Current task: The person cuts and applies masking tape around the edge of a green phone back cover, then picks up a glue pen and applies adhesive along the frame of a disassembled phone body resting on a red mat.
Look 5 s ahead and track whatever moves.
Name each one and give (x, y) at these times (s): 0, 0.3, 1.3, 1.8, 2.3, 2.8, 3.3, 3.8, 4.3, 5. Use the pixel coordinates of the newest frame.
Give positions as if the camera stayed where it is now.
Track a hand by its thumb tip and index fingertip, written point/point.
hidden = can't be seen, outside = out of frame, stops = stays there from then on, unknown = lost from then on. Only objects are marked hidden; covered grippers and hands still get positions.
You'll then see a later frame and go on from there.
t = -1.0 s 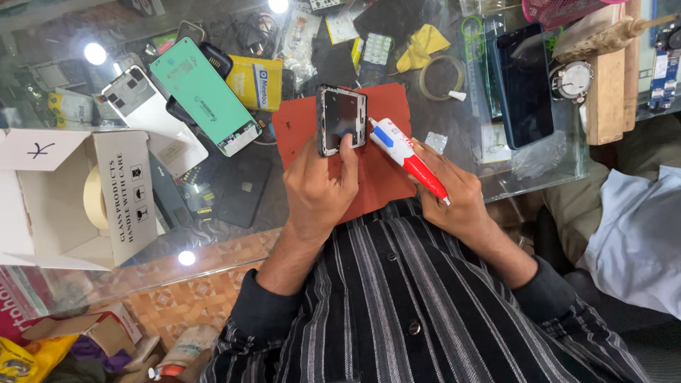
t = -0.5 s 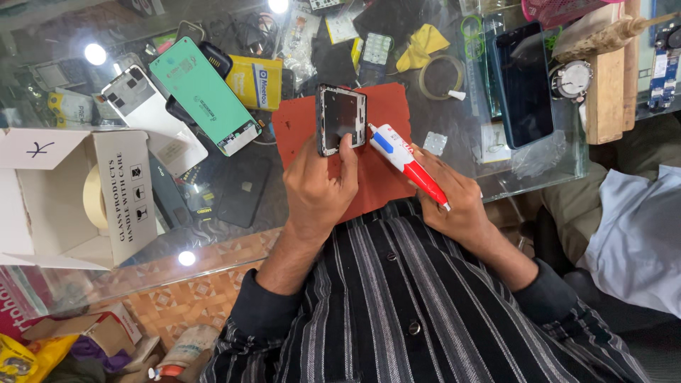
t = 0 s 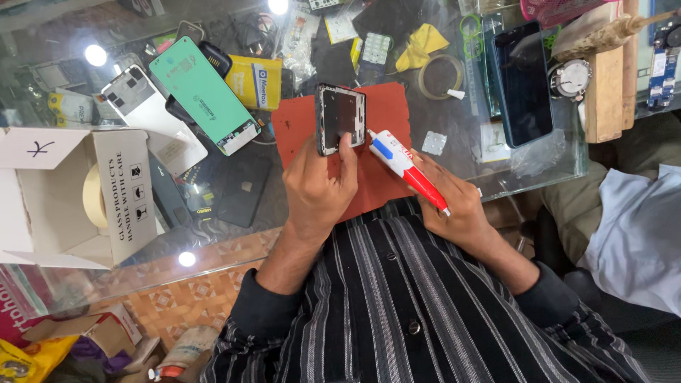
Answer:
disassembled phone frame: (340, 118) (342, 122) (343, 129) (328, 133) (362, 156) (373, 165) (381, 161) (382, 157) (385, 155) (389, 149)
red and white glue tube: (409, 170) (409, 175) (412, 189) (473, 174) (420, 181) (455, 152) (432, 152) (428, 146) (430, 145) (433, 147)
left hand: (347, 138)/(336, 131) (348, 141)/(336, 133) (347, 146)/(339, 141) (266, 141)/(293, 114) (254, 142)/(336, 137) (357, 153)/(362, 138) (380, 155)/(376, 125) (381, 152)/(378, 122) (387, 150)/(382, 119) (390, 144)/(385, 114)
right hand: (419, 188)/(414, 157) (419, 193)/(415, 163) (418, 205)/(416, 179) (477, 190)/(465, 159) (435, 182)/(411, 160) (449, 161)/(456, 131) (430, 166)/(440, 137) (428, 164)/(437, 133) (433, 162)/(439, 132) (436, 163)/(442, 131)

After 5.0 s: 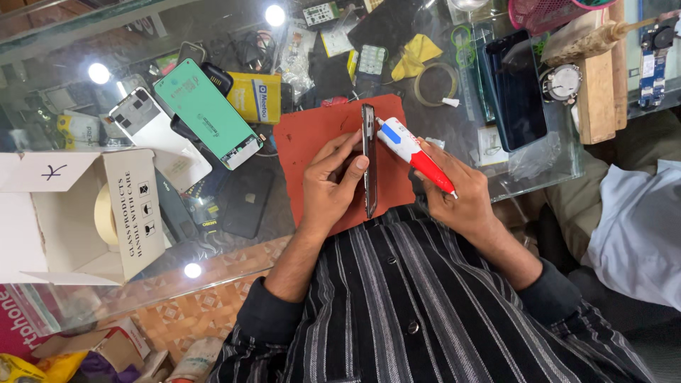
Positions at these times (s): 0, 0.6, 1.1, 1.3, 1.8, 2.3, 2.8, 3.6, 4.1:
red and white glue tube: (416, 156) (417, 163) (417, 169) (417, 173) (418, 182) (416, 190) (414, 196) (415, 202) (415, 207)
right hand: (420, 172)/(423, 140) (421, 177)/(424, 149) (423, 183)/(424, 157) (424, 185)/(423, 162) (425, 193)/(423, 170) (424, 201)/(420, 178) (422, 207)/(418, 185) (422, 214)/(418, 193) (423, 216)/(419, 194)

